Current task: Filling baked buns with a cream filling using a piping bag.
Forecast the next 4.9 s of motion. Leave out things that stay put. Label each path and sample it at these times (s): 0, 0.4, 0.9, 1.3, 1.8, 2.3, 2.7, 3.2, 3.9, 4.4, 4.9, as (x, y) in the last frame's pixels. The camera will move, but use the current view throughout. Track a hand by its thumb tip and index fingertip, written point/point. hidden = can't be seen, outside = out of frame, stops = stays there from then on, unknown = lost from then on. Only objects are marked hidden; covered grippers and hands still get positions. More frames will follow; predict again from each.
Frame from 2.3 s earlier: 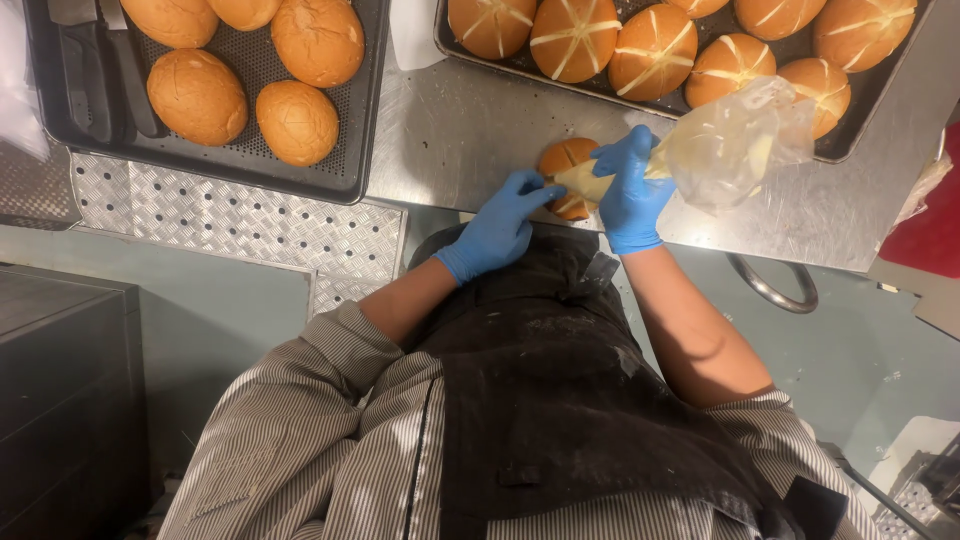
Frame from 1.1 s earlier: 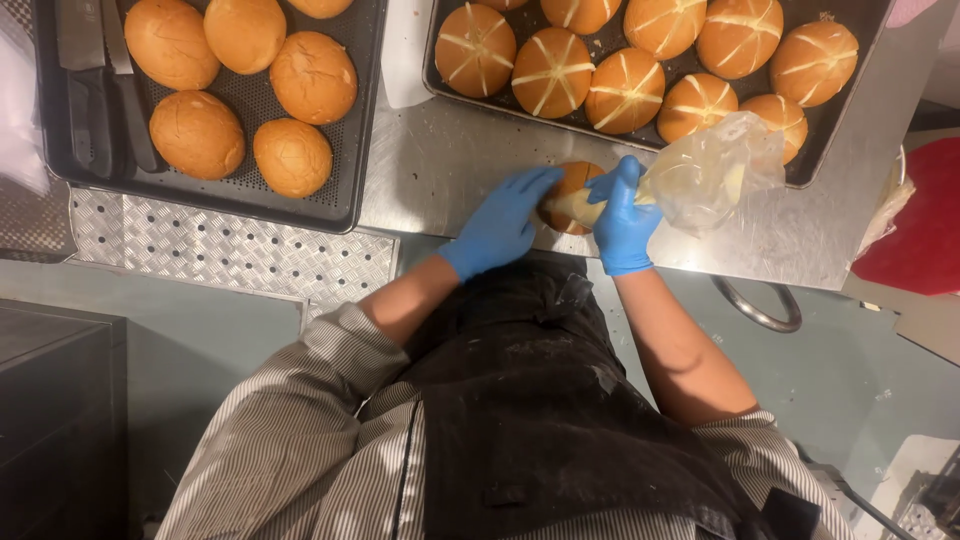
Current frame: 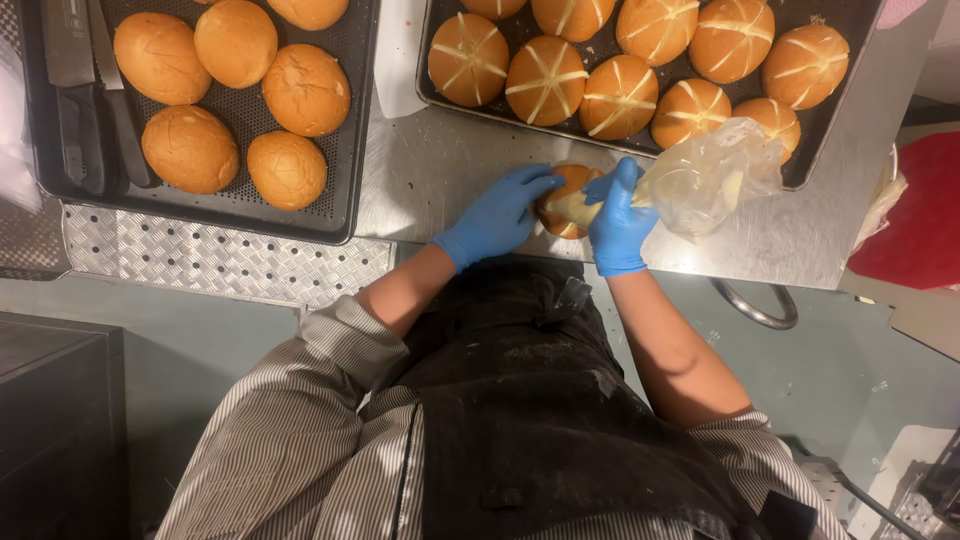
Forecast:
piping bag of cream: (678, 186) (681, 195) (671, 194) (674, 199) (671, 199) (747, 234) (787, 257) (882, 257) (902, 296) (898, 281) (831, 226)
round scored bun: (569, 201) (569, 200) (565, 203) (562, 206) (560, 201) (564, 204) (560, 196) outside outside stops
round scored bun: hidden hidden hidden hidden hidden hidden outside outside outside outside (577, 175)
left hand: (527, 211)/(554, 177) (518, 241)/(548, 209) (526, 216)/(556, 173) (521, 245)/(543, 205) (528, 255)/(527, 213) (548, 243)/(546, 213) (545, 230)/(537, 189) (543, 36)/outside outside outside (562, 215)/(585, 144)
right hand: (627, 166)/(606, 190) (637, 165)/(615, 189) (627, 167)/(606, 189) (607, 175)/(617, 172) (631, 168)/(613, 191) (784, 200)/(743, 227) (819, 232)/(789, 243) (923, 238)/(891, 238) (935, 284)/(903, 278) (942, 269)/(909, 261) (883, 206)/(845, 216)

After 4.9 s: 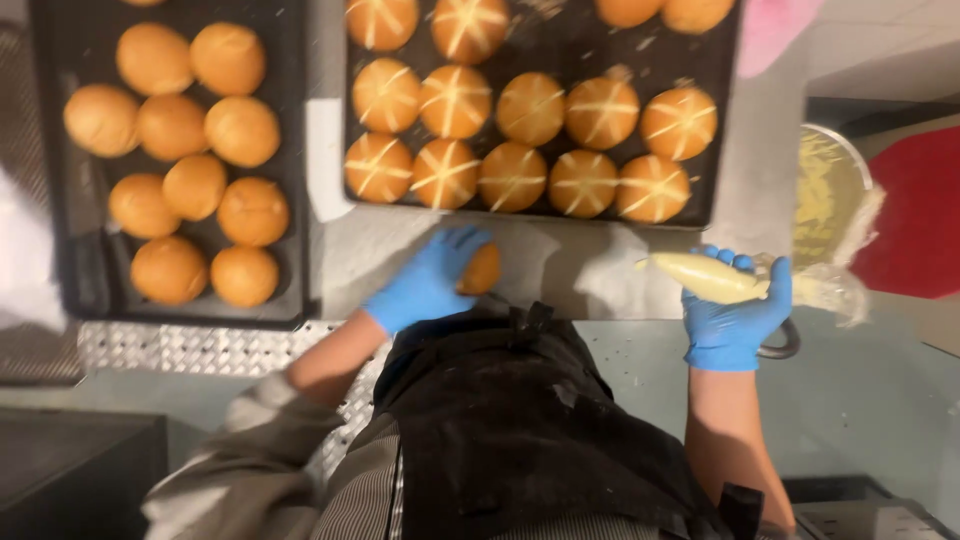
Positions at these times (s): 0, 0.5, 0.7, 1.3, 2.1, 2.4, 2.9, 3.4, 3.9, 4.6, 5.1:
piping bag of cream: (742, 282) (644, 282) (613, 277) (559, 260) (561, 246) (570, 250) (563, 242) (574, 251) (567, 239) (559, 240) (571, 238)
left hand: (480, 296)/(487, 233) (482, 330)/(476, 287) (484, 328)/(479, 286) (482, 337)/(478, 293) (454, 295)/(472, 257) (449, 308)/(470, 275) (452, 309)/(462, 266) (453, 304)/(475, 276) (454, 305)/(464, 273) (452, 315)/(457, 281) (457, 287)/(480, 261)
right hand: (786, 260)/(751, 272) (661, 262)/(642, 262) (614, 258)/(604, 260) (505, 266)/(502, 270) (518, 245)/(513, 259) (528, 243)/(520, 259) (521, 239)/(514, 257) (530, 242)/(524, 256) (526, 236)/(519, 252) (520, 236)/(512, 251) (531, 234)/(528, 245)

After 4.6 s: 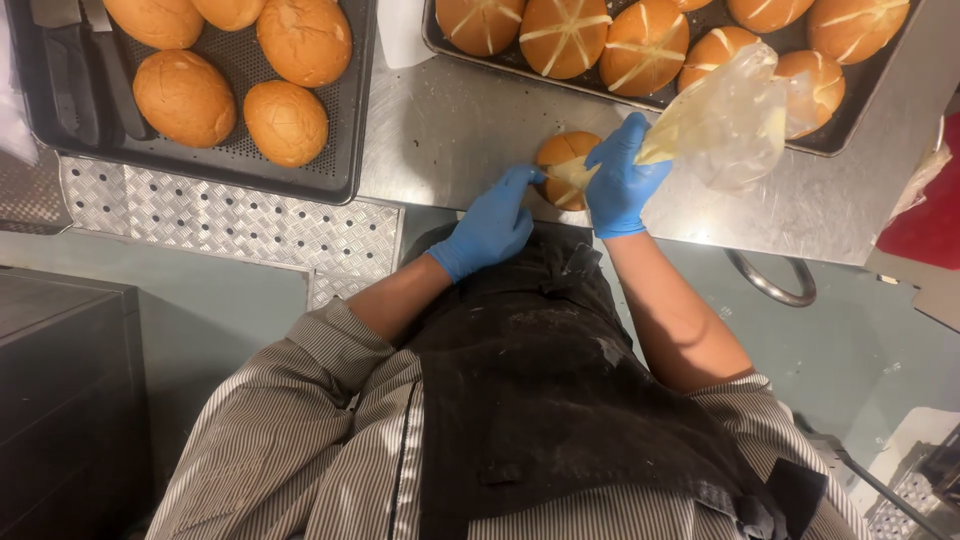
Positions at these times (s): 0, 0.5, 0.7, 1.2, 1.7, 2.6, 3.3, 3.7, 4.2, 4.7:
piping bag of cream: (682, 131) (687, 133) (694, 145) (684, 134) (790, 143) (697, 158) (677, 143) (682, 137) (763, 173) (878, 291)
round scored bun: (570, 170) (578, 172) (580, 171) (582, 169) (583, 167) (574, 176) (564, 173) (564, 170) (550, 174) (565, 150)
left hand: (522, 212)/(537, 172) (533, 180)/(568, 151) (534, 193)/(558, 162) (532, 217)/(546, 179) (530, 169)/(562, 128) (531, 209)/(555, 166) (517, 216)/(526, 158) (524, 218)/(537, 183) (543, 213)/(536, 184) (535, 179)/(534, 132)
right hand: (634, 121)/(615, 141) (640, 123)/(627, 138) (643, 130)/(632, 146) (637, 121)/(617, 145) (837, 101)/(779, 108) (629, 147)/(612, 175) (617, 132)/(594, 160) (618, 132)/(604, 162) (780, 138)/(736, 179) (921, 275)/(871, 295)

